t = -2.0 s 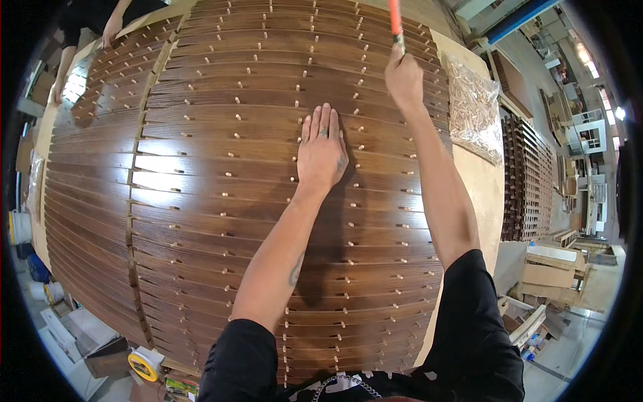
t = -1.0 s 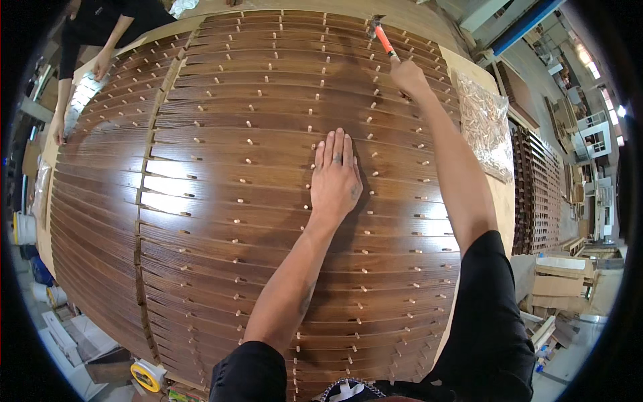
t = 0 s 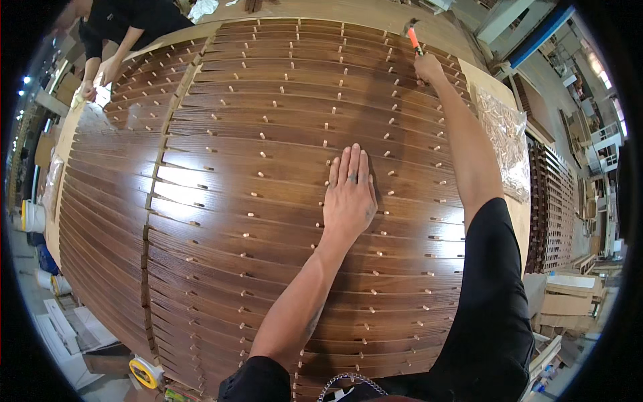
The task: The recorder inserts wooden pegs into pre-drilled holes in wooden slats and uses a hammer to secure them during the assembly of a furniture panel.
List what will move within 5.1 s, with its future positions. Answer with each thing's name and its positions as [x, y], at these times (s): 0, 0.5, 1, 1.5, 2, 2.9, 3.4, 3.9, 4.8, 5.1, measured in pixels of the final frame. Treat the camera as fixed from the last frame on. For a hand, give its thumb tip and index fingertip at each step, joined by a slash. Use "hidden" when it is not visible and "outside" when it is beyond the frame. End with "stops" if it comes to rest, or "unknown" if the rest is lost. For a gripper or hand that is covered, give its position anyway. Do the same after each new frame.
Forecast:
claw hammer with orange handle: [414, 39] [403, 28] [410, 22] [399, 46] [405, 39] [374, 5] [367, 8] [358, 44] [361, 55] [365, 80]
right hand: [412, 59]/[415, 71] [411, 48]/[421, 57] [410, 50]/[419, 64] [407, 65]/[417, 74] [410, 66]/[419, 80] [377, 27]/[386, 39] [364, 41]/[373, 53] [368, 59]/[380, 70] [377, 90]/[389, 99] [377, 105]/[392, 114]

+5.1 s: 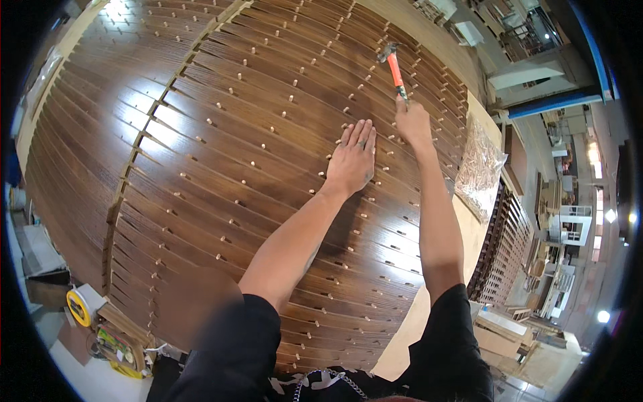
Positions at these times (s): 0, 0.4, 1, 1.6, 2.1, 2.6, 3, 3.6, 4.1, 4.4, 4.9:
claw hammer with orange handle: [395, 71] [390, 77] [386, 100] [394, 94] [361, 127] [359, 144] [360, 164] [357, 192] [326, 210] [319, 230] [311, 251]
right hand: [398, 95]/[404, 107] [393, 106]/[399, 118] [389, 130]/[394, 142] [376, 139]/[381, 152] [367, 159]/[373, 172] [359, 184]/[368, 194] [357, 207]/[366, 213] [343, 236]/[352, 242] [330, 255]/[341, 262] [324, 270]/[334, 274] [315, 292]/[327, 295]

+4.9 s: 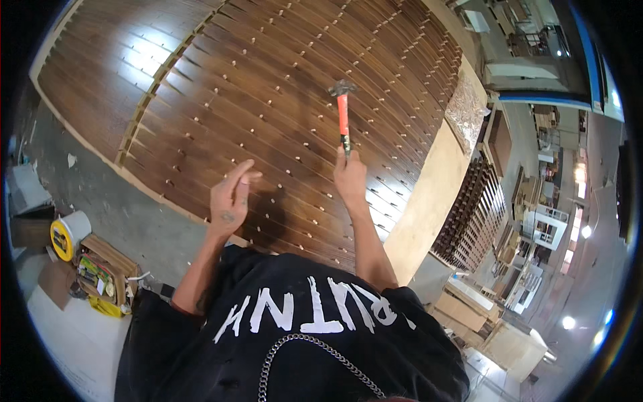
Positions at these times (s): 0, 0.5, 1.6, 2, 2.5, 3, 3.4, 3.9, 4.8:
claw hammer with orange handle: [344, 115] [360, 127] [331, 163] [320, 187] [308, 192] [309, 224] [299, 245] [273, 242] [270, 275]
left hand: [245, 175]/[250, 160] [179, 216]/[183, 199] [175, 255]/[178, 254] [156, 242]/[159, 241] [156, 239]/[158, 238] [160, 242]/[161, 237] [163, 241]/[161, 234] [164, 241]/[159, 232] [203, 209]/[206, 190]
right hand: [341, 150]/[349, 159] [344, 168]/[350, 173] [318, 198]/[325, 201] [301, 218]/[307, 222] [296, 224]/[304, 230] [283, 252]/[289, 257] [281, 269]/[289, 270] [271, 276]/[279, 278] [256, 290]/[253, 285]

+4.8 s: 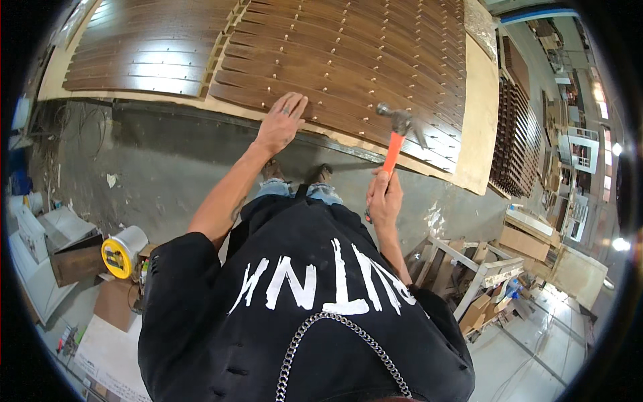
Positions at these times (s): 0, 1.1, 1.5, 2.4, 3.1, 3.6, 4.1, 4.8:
claw hammer with orange handle: [393, 151] [355, 137] [367, 120] [344, 76] [346, 128] [293, 114] [319, 82] [314, 53]
left hand: [302, 122]/[304, 100] [306, 120]/[308, 90] [306, 122]/[308, 91] [300, 119]/[305, 90] [230, 94]/[220, 84] [242, 90]/[230, 74] stops
right hand: [383, 172]/[375, 174] [343, 159]/[352, 164] [350, 136]/[359, 142] [345, 94]/[356, 103] [345, 147]/[354, 151] [303, 132]/[317, 133] [311, 106]/[326, 112] [316, 69]/[330, 76]

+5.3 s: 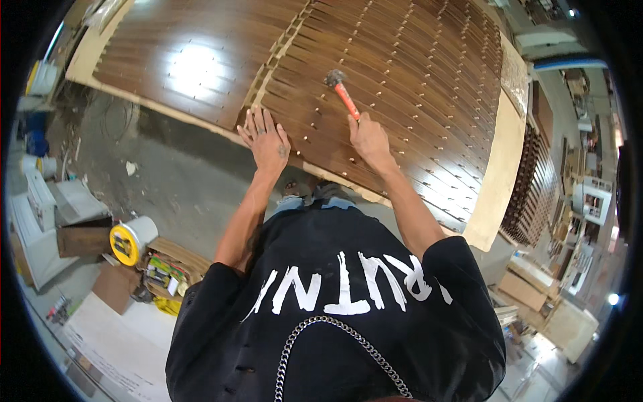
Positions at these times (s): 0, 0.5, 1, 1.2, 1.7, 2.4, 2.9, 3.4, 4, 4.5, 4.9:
claw hammer with orange handle: [346, 98] [353, 105] [399, 139] [390, 128] [361, 100] [393, 110] [389, 76] [363, 60] [413, 79] [402, 67] [377, 35]
left hand: [279, 126]/[268, 109] [308, 76]/[307, 58] stops
right hand: [352, 118]/[363, 125] [351, 124]/[360, 133] [378, 145]/[383, 156] [383, 143]/[388, 155] [356, 115]/[365, 126] [390, 122]/[395, 134] [379, 93]/[386, 107] [366, 76]/[374, 87] [403, 88]/[405, 103] [398, 77]/[402, 91] [371, 50]/[378, 64]

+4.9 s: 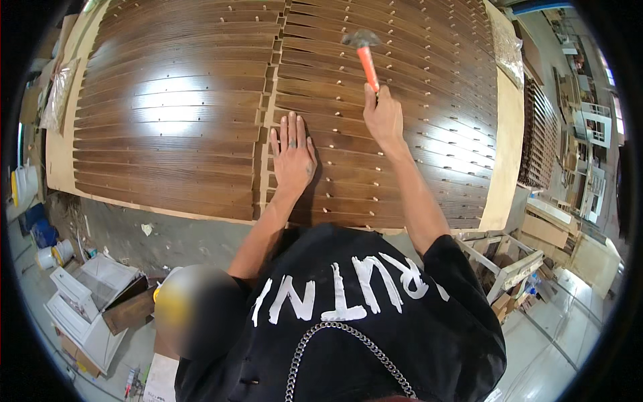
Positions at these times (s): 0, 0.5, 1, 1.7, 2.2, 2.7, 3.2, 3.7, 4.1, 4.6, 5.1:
claw hammer with orange handle: [368, 66] [406, 88] [401, 50] [392, 43] [406, 59] [406, 62] [399, 28] [368, 22] [411, 34] [399, 2] [368, 2]
left hand: [308, 141]/[298, 119] [308, 143]/[299, 121] [308, 142]/[298, 121] [307, 144]/[298, 122] [318, 71]/[311, 55] [328, 32]/[323, 15] stops
right hand: [366, 91]/[375, 100] [404, 101]/[410, 112] [394, 71]/[401, 84] [382, 62]/[390, 74] [406, 73]/[410, 87] [406, 76]/[412, 88] [392, 46]/[399, 59] [375, 34]/[386, 45] [410, 44]/[417, 57] [390, 21]/[398, 35] [374, 13]/[385, 23]

